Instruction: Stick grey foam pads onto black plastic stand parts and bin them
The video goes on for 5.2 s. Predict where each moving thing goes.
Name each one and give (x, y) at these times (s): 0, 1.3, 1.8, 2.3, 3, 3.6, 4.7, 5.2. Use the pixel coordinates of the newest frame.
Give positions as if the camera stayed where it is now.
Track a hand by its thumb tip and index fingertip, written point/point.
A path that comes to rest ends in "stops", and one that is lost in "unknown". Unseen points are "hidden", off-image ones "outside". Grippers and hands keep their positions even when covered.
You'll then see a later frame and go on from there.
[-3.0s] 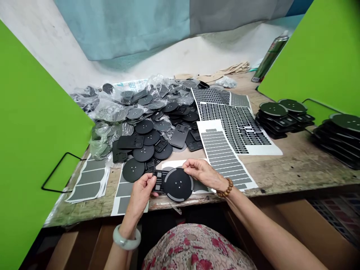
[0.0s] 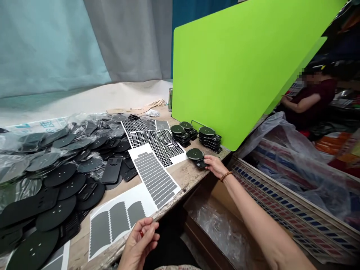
black plastic stand with round base: (29, 208) (29, 208) (29, 208) (29, 208) (24, 208) (6, 219) outside outside
left hand: (155, 222)/(152, 219) (140, 226)/(139, 226) (105, 243)/(104, 242) (107, 246)/(108, 242) (109, 255)/(113, 244) (70, 261)/(81, 252) (77, 262)/(83, 251) outside
right hand: (202, 160)/(203, 157) (197, 154)/(204, 150) (162, 177)/(160, 173) (106, 187)/(102, 185) (25, 223)/(26, 201) (27, 230)/(16, 191) (104, 258)/(107, 247) outside

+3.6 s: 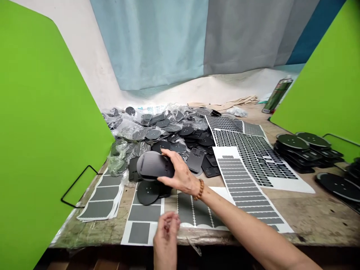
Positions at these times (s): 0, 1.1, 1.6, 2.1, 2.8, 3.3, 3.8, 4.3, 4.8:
black plastic stand with round base: (155, 166) (193, 254) (116, 237) (129, 244) (129, 243) (129, 243) (129, 243) (130, 243) (169, 254)
thin grey foam strip: hidden hidden hidden hidden hidden hidden hidden (149, 238) (181, 231)
left hand: (174, 218)/(175, 214) (182, 224)/(181, 217) (112, 223)/(117, 212) (125, 226)/(127, 219) stops
right hand: (159, 178)/(160, 151) (208, 243)/(204, 232) (155, 225)/(153, 230) (152, 222)/(150, 227) (153, 222)/(150, 225) (153, 222)/(150, 225) (152, 224)/(150, 225) (157, 230)/(157, 236) (190, 225)/(193, 233)

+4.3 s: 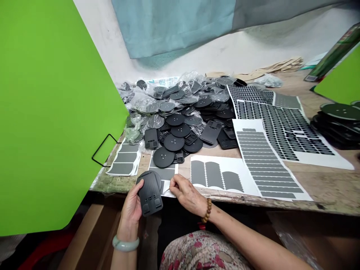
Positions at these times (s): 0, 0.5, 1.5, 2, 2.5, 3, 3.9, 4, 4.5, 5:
black plastic stand with round base: (150, 193) (185, 201) (214, 207) (213, 207) (213, 207) (211, 207) (211, 208) (212, 208) (214, 210) (204, 193)
thin grey foam strip: (166, 191) (197, 185) (209, 185) (209, 185) (207, 185) (206, 185) (204, 184) (204, 185) (206, 186) (194, 171)
left hand: (145, 181)/(146, 177) (178, 186)/(172, 176) (208, 190)/(199, 180) (207, 190)/(198, 179) (204, 185)/(200, 178) (202, 183)/(196, 178) (201, 183)/(196, 180) (203, 184)/(197, 181) (206, 185)/(198, 182) (191, 172)/(188, 173)
right hand: (174, 186)/(173, 189) (207, 180)/(209, 187) (218, 184)/(220, 190) (218, 184)/(219, 190) (217, 185)/(218, 191) (216, 183)/(216, 188) (215, 182)/(214, 179) (213, 182)/(214, 180) (213, 184)/(216, 181) (224, 186)/(219, 184)

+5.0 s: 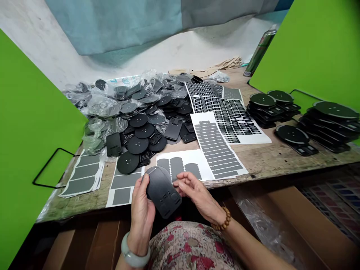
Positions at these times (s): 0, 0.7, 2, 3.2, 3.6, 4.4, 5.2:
black plastic stand with round base: (162, 191) (160, 184) (174, 175) (172, 175) (172, 175) (170, 175) (168, 174)
thin grey foam strip: (152, 172) (150, 166) (173, 158) (169, 159) stops
left hand: (149, 174)/(148, 175) (156, 178)/(153, 172) (180, 182)/(172, 174) (181, 192)/(172, 173) (179, 190)/(169, 172) (178, 190)/(168, 174) (173, 183)/(167, 171)
right hand: (178, 181)/(177, 179) (174, 190)/(172, 190) (241, 142)/(240, 143) (183, 183)/(187, 189) (183, 182)/(184, 187) (181, 183)/(181, 187) (179, 181)/(179, 186)

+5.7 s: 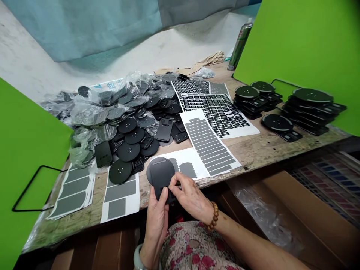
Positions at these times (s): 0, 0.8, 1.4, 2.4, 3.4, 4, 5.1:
black plastic stand with round base: (161, 178) (159, 178) (161, 179) (165, 181) (175, 207) (186, 192) (209, 190)
thin grey foam strip: (159, 163) (157, 162) (158, 162) (160, 163) (180, 180) hidden hidden
left hand: (165, 185)/(160, 175) (162, 185)/(158, 175) (159, 183)/(159, 176) (163, 185)/(162, 177) (162, 198)/(179, 206) (183, 192)/(180, 182) (213, 181)/(205, 179)
right hand: (173, 184)/(173, 188) (171, 184)/(171, 188) (170, 180)/(174, 178) (170, 186)/(177, 176) (194, 196)/(183, 191) (199, 189)/(195, 193) (235, 166)/(233, 167)

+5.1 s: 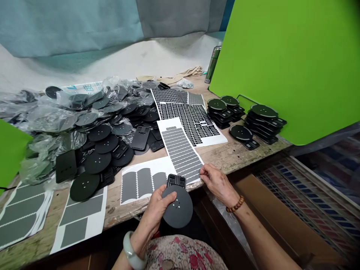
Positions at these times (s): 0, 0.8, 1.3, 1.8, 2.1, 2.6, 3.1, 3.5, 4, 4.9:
black plastic stand with round base: (177, 202) (177, 204) (153, 223) (151, 230) (152, 232) (153, 233) (153, 233) (152, 231) (153, 219) (160, 210)
small grey foam pad: hidden (209, 177) (165, 193) (157, 195) hidden hidden hidden (156, 200) (162, 191) (170, 187)
left hand: (180, 192)/(175, 189) (177, 194)/(170, 191) (154, 214)/(152, 199) (153, 218)/(151, 204) (155, 219)/(153, 204) (157, 218)/(154, 205) (157, 218)/(153, 205) (154, 218)/(151, 204) (151, 213)/(152, 202) (159, 207)/(153, 195)
right hand: (204, 175)/(202, 176) (208, 177)/(211, 178) (171, 194)/(167, 196) (163, 195)/(161, 194) (163, 197)/(159, 196) (161, 198)/(156, 198) (159, 197)/(155, 198) (163, 191)/(157, 186) (165, 191)/(161, 188) (178, 182)/(177, 177)

